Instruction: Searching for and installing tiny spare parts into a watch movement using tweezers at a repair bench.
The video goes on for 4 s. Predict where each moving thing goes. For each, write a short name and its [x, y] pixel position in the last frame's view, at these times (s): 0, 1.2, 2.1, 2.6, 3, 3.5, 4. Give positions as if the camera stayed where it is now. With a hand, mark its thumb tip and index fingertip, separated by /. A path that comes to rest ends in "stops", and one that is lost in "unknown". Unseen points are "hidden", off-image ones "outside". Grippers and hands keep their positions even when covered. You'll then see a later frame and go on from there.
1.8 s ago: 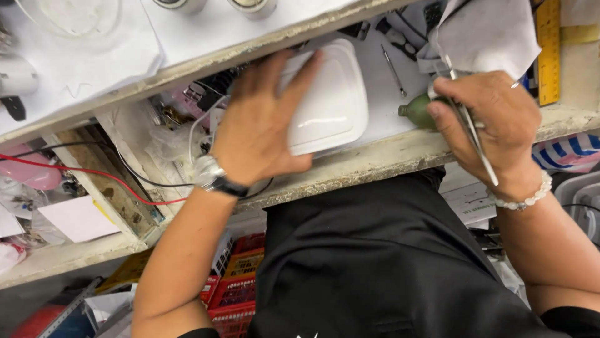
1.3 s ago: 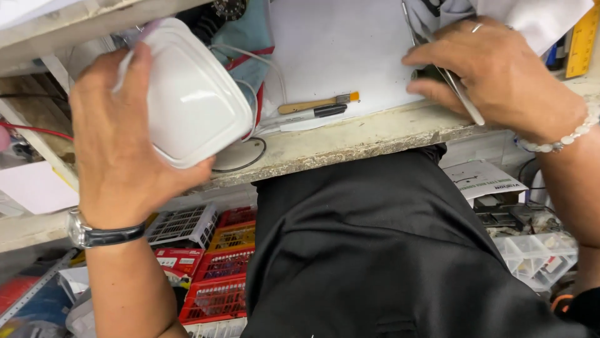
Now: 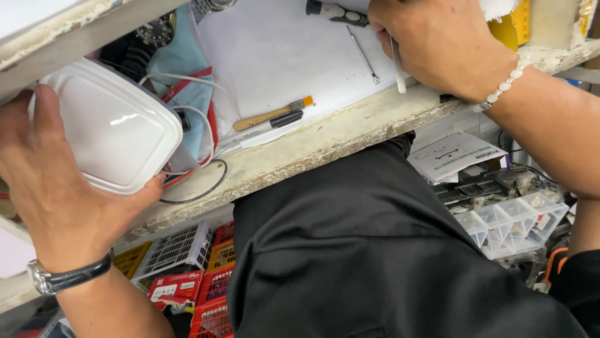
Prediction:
white plastic lidded container: [108, 127] [65, 157] [25, 175] [17, 176] [21, 173] [13, 176] [110, 144]
steel tweezers: [397, 61] [333, 106] [245, 101] [205, 99] [194, 78] [178, 48] [305, 142]
small clear bag with watch part: hidden hidden [177, 78] [177, 78] [173, 72] [182, 76] [253, 96]
light blue cloth pouch with red edge: [187, 84] [187, 84] [139, 72] [137, 79] [125, 69] [124, 62] [124, 62]
black and grey precision screwdriver: [337, 12] [265, 48] stops
white cleaning cloth: [497, 9] outside stops
left hand: [150, 165]/[41, 93] [122, 197]/outside [103, 200]/outside [93, 198]/outside [99, 195]/outside [93, 198]/outside [155, 183]/[30, 120]
right hand: [413, 38]/[398, 44] [295, 87]/[303, 57] [183, 127]/[120, 109] [212, 85]/[208, 80] [182, 96]/[165, 60] [191, 95]/[185, 76] [253, 100]/[251, 100]

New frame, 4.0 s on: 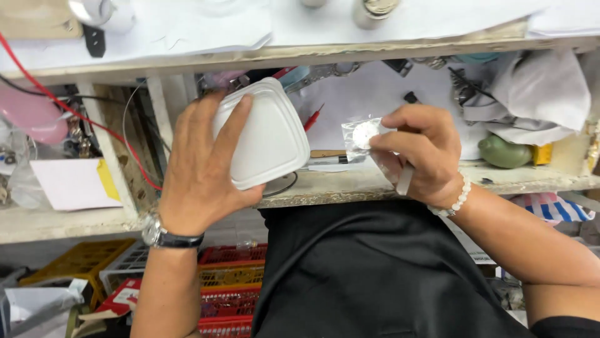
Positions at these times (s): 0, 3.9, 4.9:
white plastic lidded container: [261, 133] [199, 139] [152, 144]
steel tweezers: [406, 177] [410, 97] [270, 98]
light blue cloth pouch with red edge: [292, 77] [292, 77] [254, 118]
left hand: [259, 173]/[244, 101] [216, 190]/[157, 107] [189, 186]/[86, 119]
right hand: [377, 138]/[378, 137] [373, 113]/[365, 102] [283, 95]/[261, 75]

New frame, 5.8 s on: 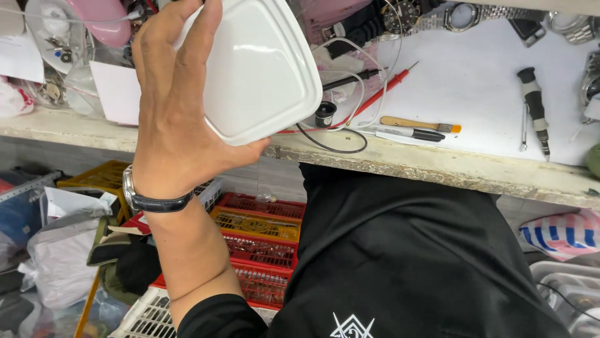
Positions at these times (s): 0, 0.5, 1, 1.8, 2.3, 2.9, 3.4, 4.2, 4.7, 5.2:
white plastic lidded container: [255, 70] [249, 73] [462, 106] [386, 20] hidden hidden hidden hidden hidden hidden
steel tweezers: hidden hidden [575, 126] hidden hidden [537, 96] hidden hidden [544, 92] [538, 87]
wooden brush and black marker: [415, 129] [415, 129] [415, 129] [415, 129] [415, 129] [415, 129] [415, 129] [409, 136] [526, 100] [521, 88]
black and grey precision screwdriver: [535, 109] [535, 109] [535, 109] [535, 109] [535, 109] [530, 108] [561, 124] [585, 125] hidden hidden
thin steel spring bar tool: [524, 126] [524, 126] hidden hidden hidden [514, 127] [547, 122] [567, 121] hidden hidden
red test probe with lead: [386, 88] [386, 88] [386, 88] [386, 88] [386, 88] [401, 68] [380, 66] [428, 60] [438, 55] [469, 33]
pink slip in clear bag: [352, 70] [352, 70] [352, 70] [352, 70] [352, 70] [369, 79] [368, 80] [396, 87] [398, 88] hidden
left hand: [277, 121]/[213, 8] [259, 143]/[206, 14] [416, 160]/[481, 62] [320, 105]/[325, 94] [284, 65]/[297, 64] [352, 97]/[376, 79] [322, 71]/[332, 61] [376, 91]/[375, 92] [384, 94]/[399, 76] [410, 93]/[429, 73]

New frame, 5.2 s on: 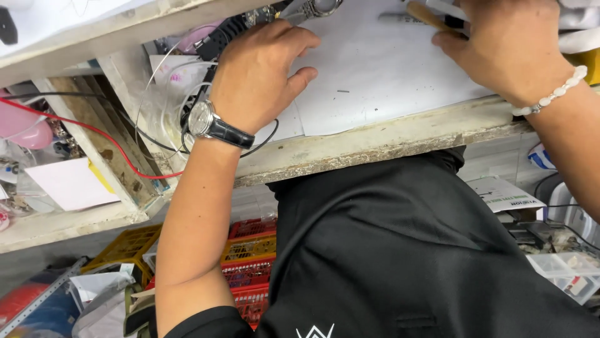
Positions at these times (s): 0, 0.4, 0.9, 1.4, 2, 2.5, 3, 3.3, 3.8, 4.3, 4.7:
steel tweezers: [448, 10] [488, 10] [527, 34] outside outside outside outside outside outside outside outside
wooden brush and black marker: [431, 18] [451, 34] [436, 7] stops
red test probe with lead: [231, 8] outside outside outside outside outside outside outside outside hidden hidden
left hand: [306, 70]/[309, 45] [305, 50]/[303, 53] [328, 44]/[300, 53] [340, 50]/[330, 47] unknown
right hand: [448, 36]/[478, 24] [474, 28]/[493, 16] [506, 10]/[438, 55] outside outside outside outside outside outside outside outside

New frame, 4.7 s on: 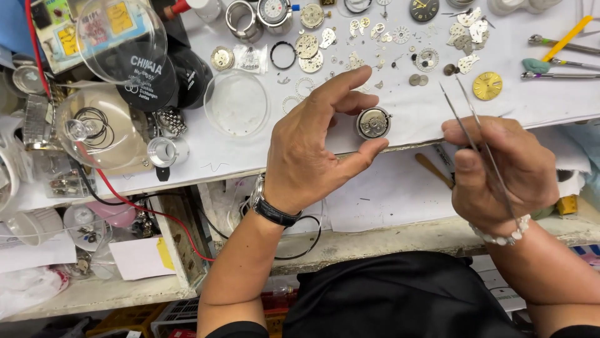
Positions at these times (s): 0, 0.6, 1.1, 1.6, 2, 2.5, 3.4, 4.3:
steel tweezers: [483, 152] [459, 162] [467, 167] [472, 169] [469, 163] [481, 170] [474, 157] [468, 168]
left hand: [386, 137]/[360, 76] [385, 136]/[350, 68] [386, 136]/[352, 69] [389, 141]/[354, 70] [382, 136]/[360, 73] [382, 133]/[356, 74] [366, 130]/[345, 68] [388, 134]/[350, 66]
right hand: [465, 151]/[489, 126] [427, 148]/[428, 138] [429, 145]/[428, 140] [434, 151]/[434, 143] [438, 151]/[443, 138] [439, 154]/[442, 144] [442, 147]/[450, 125] [433, 150]/[433, 138]

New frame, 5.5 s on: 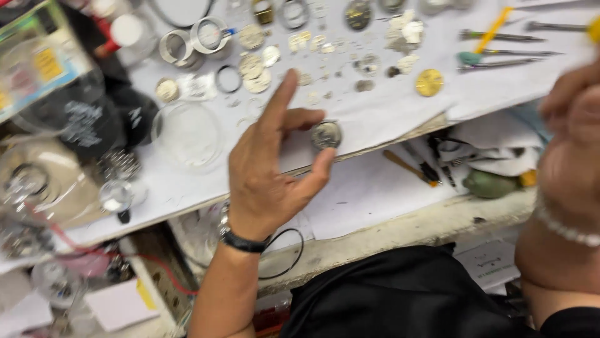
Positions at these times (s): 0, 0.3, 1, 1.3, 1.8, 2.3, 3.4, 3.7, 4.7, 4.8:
steel tweezers: [515, 97] [535, 82] hidden hidden hidden hidden hidden hidden hidden hidden
silver automatic watch movement on holder: [325, 135] [333, 132] [309, 140] [309, 140] [309, 140] [316, 137] stops
steel screwdriver with purple band: [497, 64] [497, 64] [414, 118] [377, 142] [419, 96] [399, 111] [374, 119] [374, 119] [368, 122] [369, 122]
left hand: [333, 141]/[287, 85] [332, 144]/[285, 76] [346, 158]/[280, 92] [332, 178]/[322, 144] [320, 166]/[313, 158] [330, 145]/[296, 127] [328, 147]/[294, 117] stops
right hand: [589, 94]/[547, 108] [533, 80]/[545, 65] unknown

